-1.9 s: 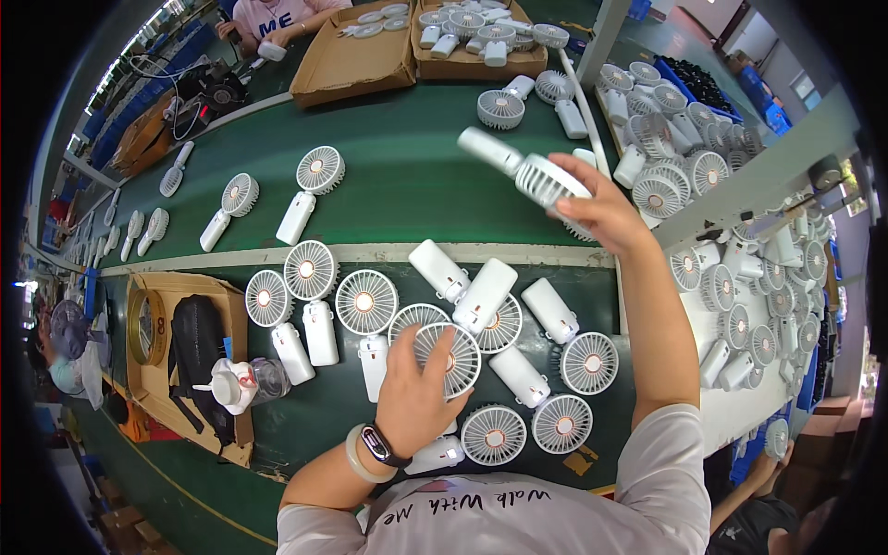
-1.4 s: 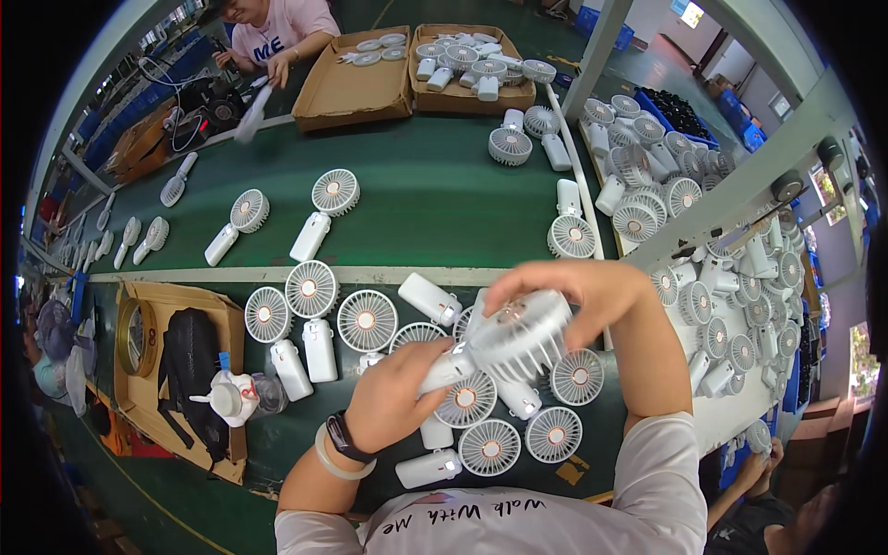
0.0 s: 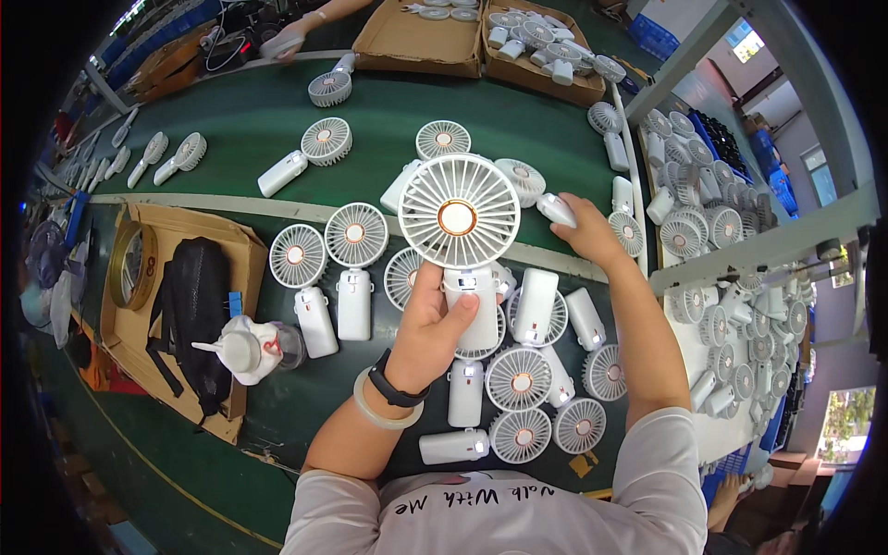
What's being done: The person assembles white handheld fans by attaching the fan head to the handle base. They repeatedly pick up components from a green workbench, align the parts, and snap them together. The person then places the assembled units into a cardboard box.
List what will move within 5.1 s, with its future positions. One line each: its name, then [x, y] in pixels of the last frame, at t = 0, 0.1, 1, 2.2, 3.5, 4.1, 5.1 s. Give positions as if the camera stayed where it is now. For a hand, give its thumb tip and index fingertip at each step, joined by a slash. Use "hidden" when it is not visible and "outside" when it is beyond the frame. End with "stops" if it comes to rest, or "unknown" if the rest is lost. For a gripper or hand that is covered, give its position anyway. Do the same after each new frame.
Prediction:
white handheld fan: [462, 247] [454, 253] [411, 277] [382, 270] [415, 261] [413, 246] [381, 297]
white handheld fan: [531, 190] [531, 188] [494, 281] [533, 268] [544, 243] [496, 232] [459, 271]
white handheld fan: [431, 153] [431, 153] [431, 153] [431, 153] [431, 153] [549, 182] [540, 258]
left hand: [476, 292]/[469, 247] [474, 306]/[465, 255] [426, 340]/[420, 281] [442, 354]/[434, 314] [470, 355]/[460, 262] [436, 354]/[469, 261] [448, 388]/[459, 285]
right hand: [551, 228]/[557, 194] [549, 228]/[545, 210] [572, 314]/[498, 294] [506, 315]/[516, 264] [511, 291]/[526, 246] [543, 203]/[544, 196] [511, 304]/[518, 263]

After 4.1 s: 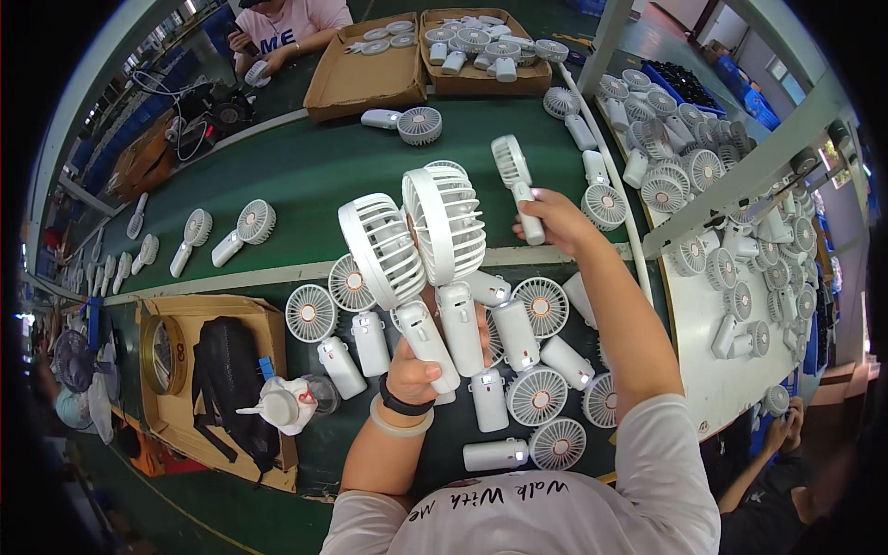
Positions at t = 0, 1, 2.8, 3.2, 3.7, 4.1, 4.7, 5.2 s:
white handheld fan: [398, 284] [388, 343] [391, 354] [381, 321] [397, 291] [620, 335] [649, 334] [716, 365]
white handheld fan: [450, 261] [426, 295] [414, 311] [417, 289] [417, 242] [562, 294] [604, 305] [703, 351]
white handheld fan: [518, 182] [514, 263] [455, 283] [470, 231] [481, 66] stops
white handheld fan: [247, 229] [247, 229] [247, 229] [247, 229] [247, 229] [247, 229] [247, 229] [389, 212]
left hand: [440, 372]/[452, 283] [460, 398]/[451, 305] [401, 397]/[454, 321] [448, 380]/[441, 309] [462, 352]/[441, 313] [567, 425]/[524, 345] [572, 420]/[595, 385] [344, 237]/[346, 218]
right hand: [517, 204]/[519, 196] [501, 310]/[500, 271] [520, 343]/[502, 339] [496, 258]/[478, 267] [462, 192]/[457, 179] [617, 328]/[529, 296] [635, 333]/[586, 317] [709, 369]/[698, 363]

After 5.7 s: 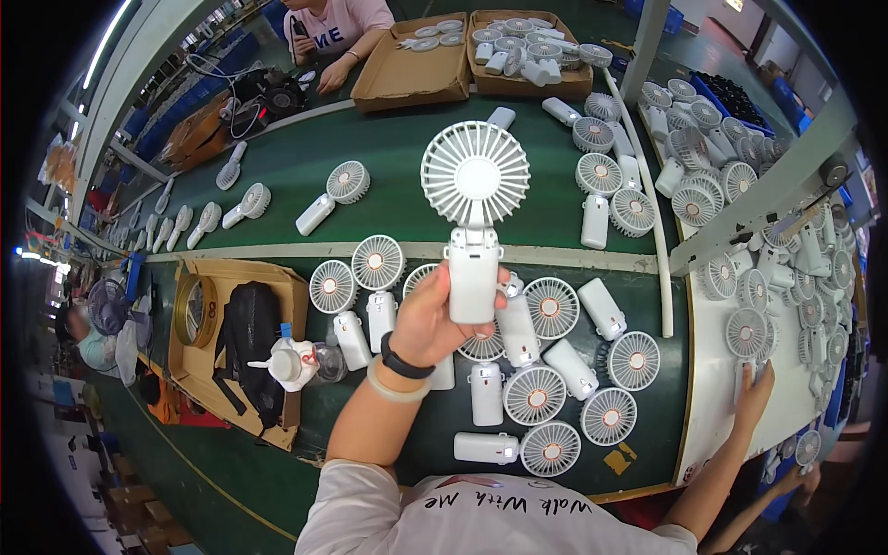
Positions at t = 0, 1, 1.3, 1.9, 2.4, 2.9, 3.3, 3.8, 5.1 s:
white handheld fan: [475, 208] [398, 229] [400, 229] [403, 237] [397, 232] [396, 237] [400, 241] [403, 239] [383, 246]
white handheld fan: [497, 123] [494, 141] [432, 169] [444, 160] [413, 164] [470, 183] [493, 181] [455, 187] [402, 213]
white handheld fan: [337, 191] [337, 191] [337, 191] [337, 191] [337, 191] [337, 191] [337, 191] [337, 191] [518, 202]
left hand: [437, 262]/[485, 252] [459, 291]/[453, 250] [449, 291]/[444, 255] [456, 290]/[451, 255] [456, 287]/[445, 253] [466, 306]/[455, 274] [468, 315]/[455, 256] [463, 317]/[456, 245] [438, 337]/[440, 246]
right hand: [750, 365]/[768, 359] [522, 175]/[528, 137] [466, 202]/[471, 162] [518, 191]/[495, 187] [562, 223]/[516, 208] [510, 253]/[511, 220] [509, 252]/[511, 217] [491, 268]/[494, 231] [526, 264]/[530, 218]

